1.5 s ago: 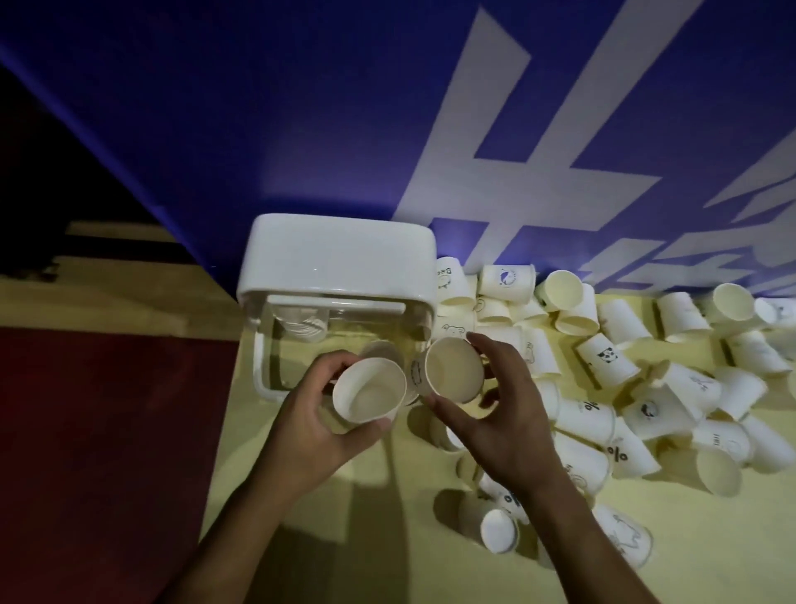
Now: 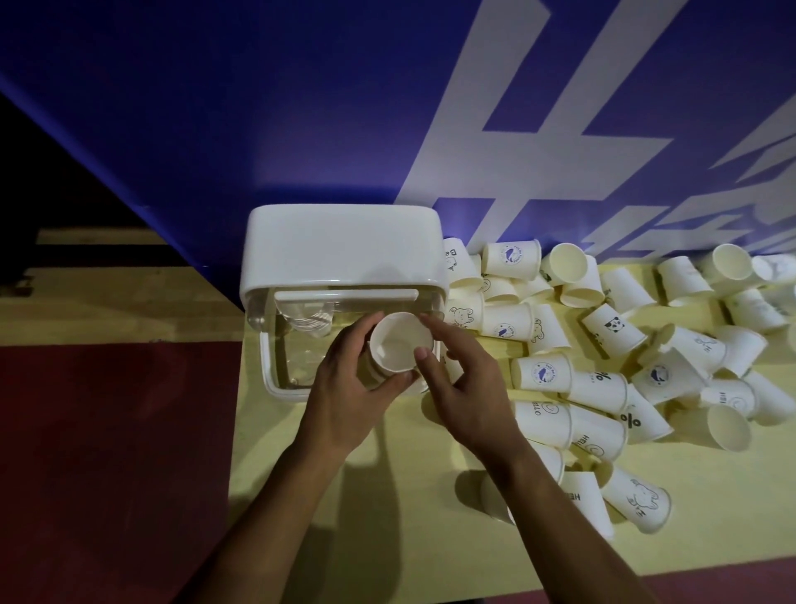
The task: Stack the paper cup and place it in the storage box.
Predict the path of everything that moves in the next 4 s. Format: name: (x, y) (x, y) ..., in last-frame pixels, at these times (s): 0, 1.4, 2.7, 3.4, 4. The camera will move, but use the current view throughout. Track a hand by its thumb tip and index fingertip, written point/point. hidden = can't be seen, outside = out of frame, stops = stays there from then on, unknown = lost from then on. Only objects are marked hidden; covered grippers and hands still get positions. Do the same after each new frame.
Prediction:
white printed paper cup: (400, 342) (421, 357) (421, 357) hidden hidden
white paper cup with dark print: (667, 377) (667, 377) (699, 366) (412, 371) (322, 369)
white paper cup: (715, 427) hidden (752, 409) (487, 354) (393, 349)
left hand: (413, 373)/(380, 315) (704, 357)/(692, 319) (738, 396)/(712, 333) (441, 404)/(414, 340) (343, 400)/(311, 346)
right hand: (421, 348)/(423, 318) (749, 364)/(748, 341) (742, 421)/(779, 389) (469, 383)/(501, 322) (368, 376)/(400, 322)

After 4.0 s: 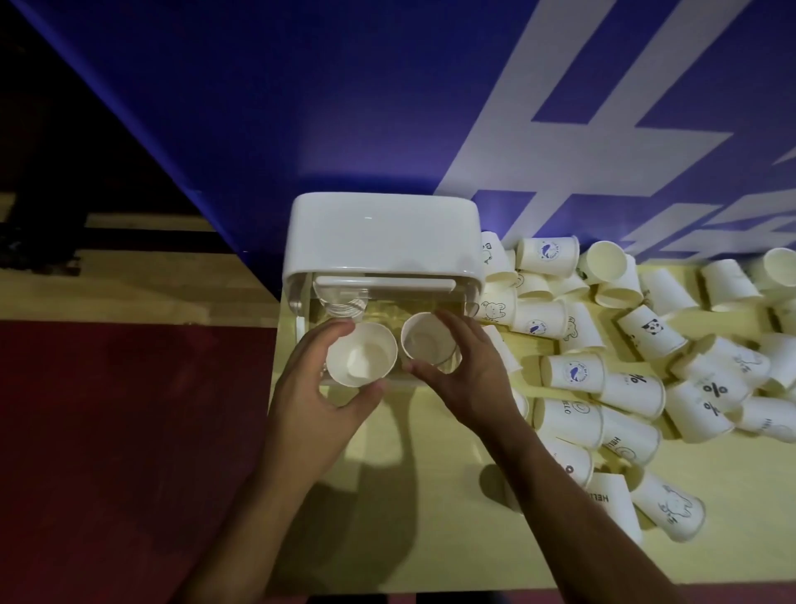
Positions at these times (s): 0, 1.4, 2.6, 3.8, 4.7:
paper cup with panda print: (650, 333) (650, 333) (650, 333) (650, 333) (772, 297)
left hand: (382, 384)/(353, 329) (439, 367)/(420, 314) (410, 314)/(405, 315) (724, 364)/(728, 321) outside/(770, 272)
right hand: (404, 363)/(436, 312) (451, 347)/(449, 324) (418, 298)/(437, 287) outside/(788, 390) (793, 275)/outside

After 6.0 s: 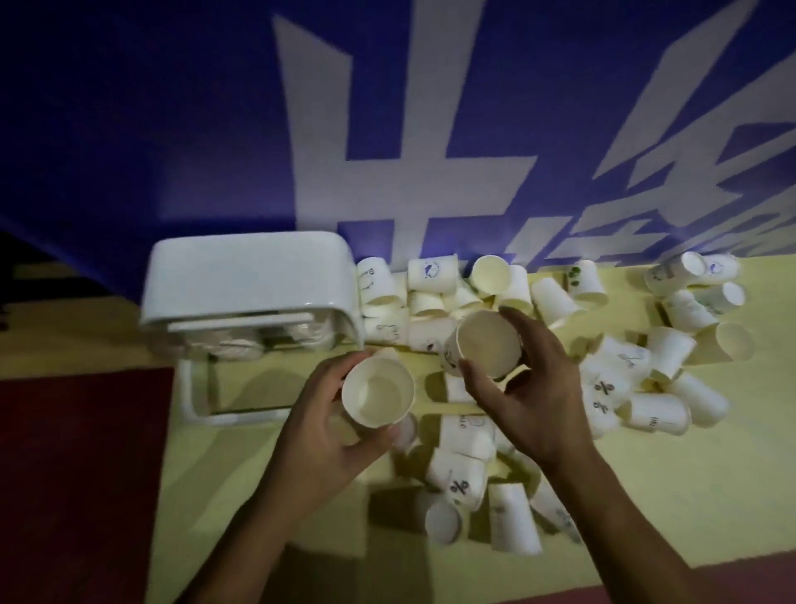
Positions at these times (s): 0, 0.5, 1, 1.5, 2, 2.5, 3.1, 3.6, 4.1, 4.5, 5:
paper cup with panda print: (377, 392) (208, 399) (248, 385) (216, 390) hidden hidden hidden hidden hidden hidden hidden
paper cup with green print: (483, 345) (287, 385) (290, 384) (226, 376) (238, 386) (237, 386) (237, 386) hidden hidden hidden hidden
white paper cup: (555, 301) (555, 301) (555, 301) (555, 301) (555, 301) (555, 301) (555, 301) (555, 301) (571, 310) (576, 295) (547, 318)
paper cup with green leaf print: (585, 281) (585, 281) (585, 281) (585, 281) (585, 281) (585, 281) (585, 281) (585, 281) (585, 281) (607, 281) (621, 293)
left hand: (399, 429)/(370, 357) (218, 434)/(182, 384) (250, 410)/(232, 364) (199, 402)/(189, 361) (204, 389)/(216, 365) (193, 401)/(196, 374) (550, 370)/(552, 335) (575, 333)/(604, 293) (570, 323)/(596, 289) (606, 316)/(576, 270) (581, 344)/(550, 292)
right hand: (464, 362)/(502, 309) (244, 412)/(291, 352) (250, 404)/(296, 353) (195, 397)/(233, 344) (216, 411)/(248, 355) (229, 417)/(272, 365) (585, 385)/(591, 364) (669, 335)/(669, 317) (631, 308)/(636, 281) (598, 295)/(626, 290) (621, 310)/(655, 268)

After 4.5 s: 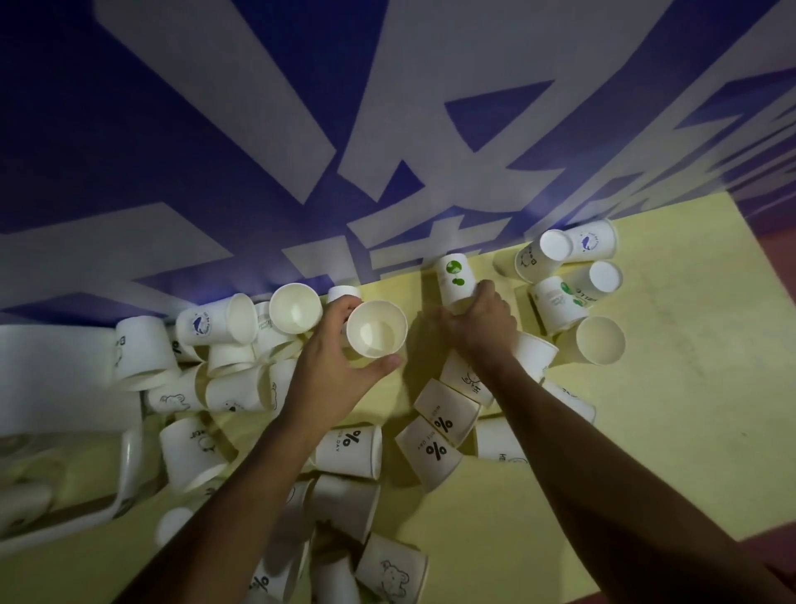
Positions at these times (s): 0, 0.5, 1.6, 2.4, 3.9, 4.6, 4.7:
white paper cup: (376, 330) (294, 395) outside outside hidden hidden hidden
paper cup with green leaf print: (456, 280) (396, 339) outside outside outside stops
left hand: (402, 359)/(362, 303) (321, 434)/(276, 369) outside outside (305, 440)/(310, 389) (386, 329)/(360, 302) (383, 328)/(365, 303)
right hand: (434, 307)/(472, 293) (375, 376)/(423, 306) outside outside (360, 476)/(368, 448) (575, 344)/(597, 326) (575, 344)/(620, 322)

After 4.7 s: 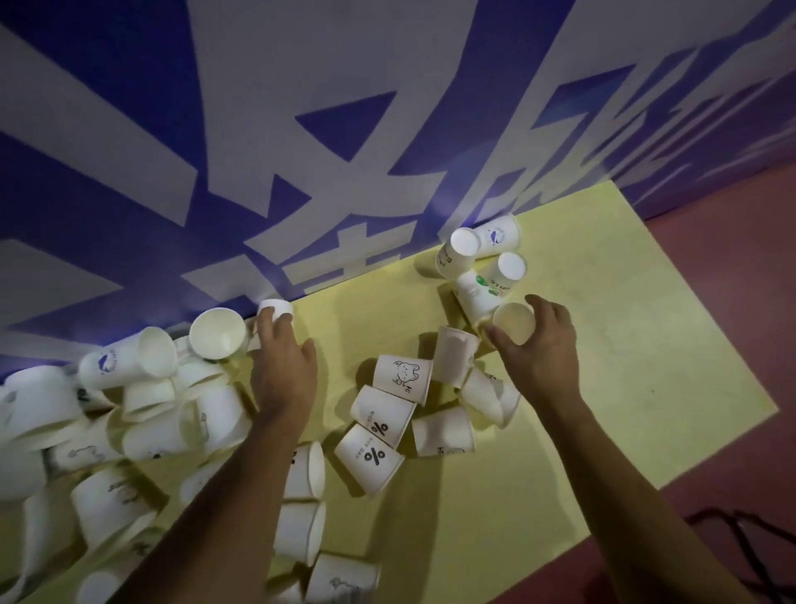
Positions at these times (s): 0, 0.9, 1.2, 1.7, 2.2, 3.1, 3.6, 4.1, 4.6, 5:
white paper cup: (274, 318) (286, 359) (240, 395) outside outside outside hidden hidden hidden hidden
white paper cup: (511, 324) (495, 313) (371, 364) (9, 550) outside outside outside outside stops
left hand: (309, 341)/(287, 320) (304, 387)/(268, 353) (261, 401)/(208, 365) outside outside outside outside outside (77, 524)/(71, 460) (255, 346)/(203, 315)
right hand: (489, 330)/(527, 304) (464, 326)/(511, 287) (343, 376)/(382, 317) outside outside outside outside outside (147, 553)/(157, 509) (366, 417)/(366, 396)

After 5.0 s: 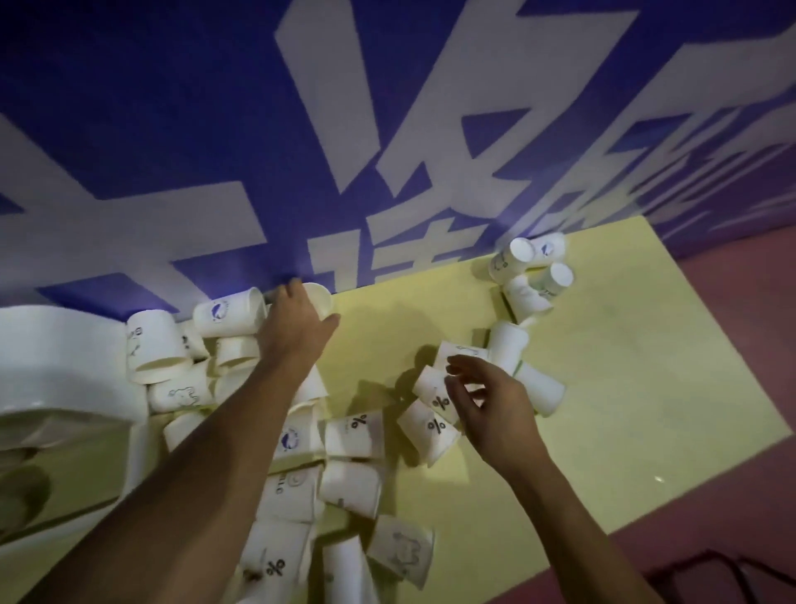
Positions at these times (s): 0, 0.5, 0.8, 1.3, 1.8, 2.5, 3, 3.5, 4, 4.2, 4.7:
white paper cup with cream interior: (313, 301) (433, 285) (451, 295) (416, 296) (171, 402) outside outside outside hidden hidden hidden
paper cup with smiley print: (553, 280) (553, 280) (540, 283) (482, 293) (249, 386) outside outside outside outside outside outside
left hand: (340, 315)/(297, 284) (459, 298)/(422, 257) (475, 305)/(442, 265) (442, 304)/(406, 259) (201, 416)/(154, 351) outside outside outside outside outside outside
right hand: (451, 376)/(448, 360) (548, 284)/(580, 263) (547, 291)/(552, 268) (487, 295)/(496, 262) (237, 414)/(265, 331) outside outside outside outside outside outside/(40, 495)

